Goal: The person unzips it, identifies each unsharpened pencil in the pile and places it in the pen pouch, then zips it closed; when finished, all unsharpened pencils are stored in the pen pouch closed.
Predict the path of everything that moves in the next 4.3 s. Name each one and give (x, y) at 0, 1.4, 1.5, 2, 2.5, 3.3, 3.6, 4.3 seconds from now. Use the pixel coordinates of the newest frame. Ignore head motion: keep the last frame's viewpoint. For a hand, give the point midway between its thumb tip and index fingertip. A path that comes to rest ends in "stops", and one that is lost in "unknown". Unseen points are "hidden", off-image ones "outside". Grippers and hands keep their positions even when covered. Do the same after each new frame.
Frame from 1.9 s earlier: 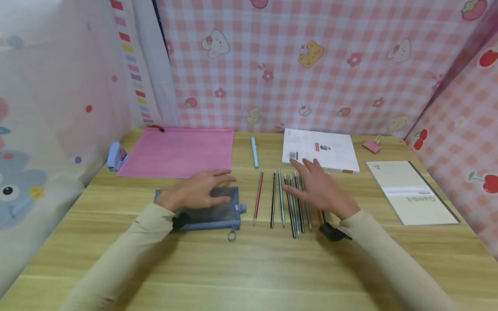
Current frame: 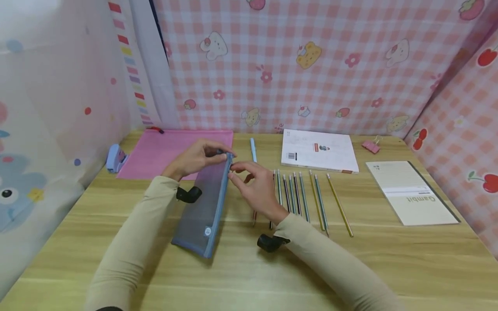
blue mesh zipper pen pouch: (205, 205) (213, 183) (213, 183) (214, 183) (219, 186) (220, 192) (218, 194) (218, 202)
left hand: (232, 157) (222, 135) (221, 135) (220, 135) (226, 139) (222, 160) (222, 163) (230, 170)
right hand: (229, 170) (227, 211) (226, 214) (230, 219) (235, 219) (235, 223) (241, 218) (268, 192)

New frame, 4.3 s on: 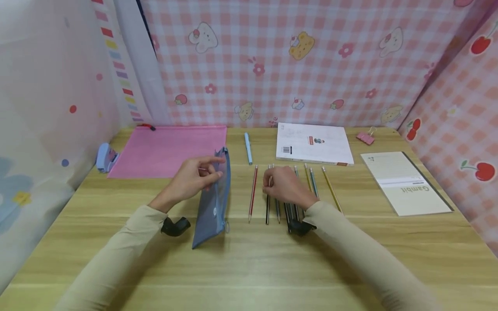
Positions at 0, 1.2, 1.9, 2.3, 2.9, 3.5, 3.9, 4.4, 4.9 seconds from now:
blue mesh zipper pen pouch: (212, 200) (213, 201) (219, 201) (223, 198) (220, 197) (225, 196) (223, 198) stops
dark striped pencil: (268, 198) (261, 196) (234, 166) (227, 171) (223, 182) hidden hidden hidden hidden
dark striped pencil: (287, 213) (287, 213) (287, 213) (287, 213) (287, 213) (287, 213) (287, 213) (287, 213) (276, 202)
right hand: (263, 188) (259, 188) (239, 159) (231, 168) (227, 183) (241, 173) (275, 178) (278, 191) (275, 196)

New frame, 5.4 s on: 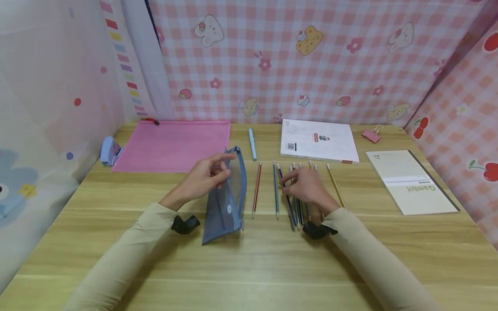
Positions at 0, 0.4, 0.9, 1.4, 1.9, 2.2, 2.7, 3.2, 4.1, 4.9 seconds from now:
dark striped pencil: (287, 196) (277, 182) (263, 172) (249, 181) (246, 187) hidden hidden hidden hidden hidden
dark striped pencil: (303, 196) (303, 196) (303, 196) (303, 196) (303, 196) (303, 196) (303, 196) (303, 196) (303, 198) (283, 180)
right hand: (278, 187) (272, 172) (256, 159) (242, 173) (239, 178) (243, 172) (286, 167) (294, 188) (291, 190) (271, 170)

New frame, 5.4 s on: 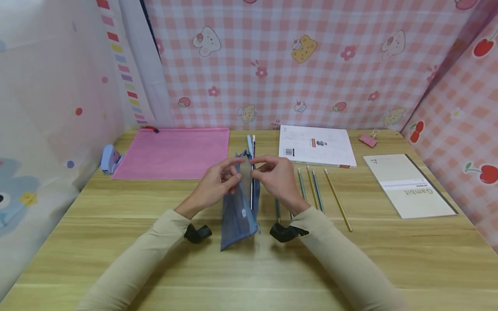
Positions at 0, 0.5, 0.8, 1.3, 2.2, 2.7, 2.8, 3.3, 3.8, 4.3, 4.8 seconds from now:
dark striped pencil: (253, 175) (247, 181) (243, 184) hidden hidden hidden hidden hidden hidden hidden hidden
yellow pencil: (313, 189) (313, 189) (313, 189) (313, 189) (313, 189) (310, 194) (310, 194) (307, 191) (283, 186) (257, 179) (256, 180)
right hand: (250, 167) (244, 182) (242, 184) (271, 171) (308, 187) (306, 191) (305, 191) (304, 184) (280, 176) (255, 170) (251, 176)

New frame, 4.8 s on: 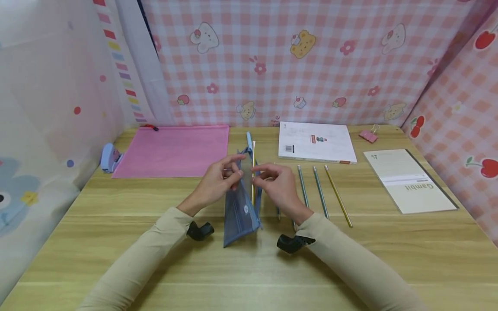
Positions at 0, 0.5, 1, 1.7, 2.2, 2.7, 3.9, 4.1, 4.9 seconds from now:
yellow pencil: (338, 196) (338, 196) (338, 196) (338, 196) (339, 196) (340, 196) (287, 175) (277, 169) (249, 177)
right hand: (251, 174) (246, 183) (262, 170) (323, 171) (328, 188) (329, 189) (284, 164) (274, 159) (245, 178)

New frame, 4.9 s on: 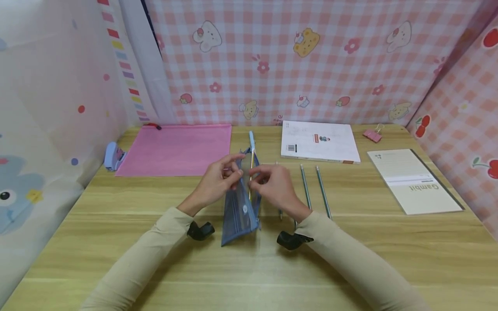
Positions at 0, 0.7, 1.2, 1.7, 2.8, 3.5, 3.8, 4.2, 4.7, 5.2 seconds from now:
blue mesh zipper pen pouch: (240, 201) (239, 203) (238, 201) (237, 201) (232, 188) (227, 185) (224, 189) (216, 193) (213, 191) (210, 189)
left hand: (243, 163) (245, 165) (241, 165) (241, 165) (225, 214) (212, 214) (203, 218) (195, 220) (179, 215) (171, 210)
right hand: (247, 178) (246, 185) (249, 226) (251, 222) (232, 203) (232, 185) (237, 177) (243, 171) (249, 167) (254, 167)

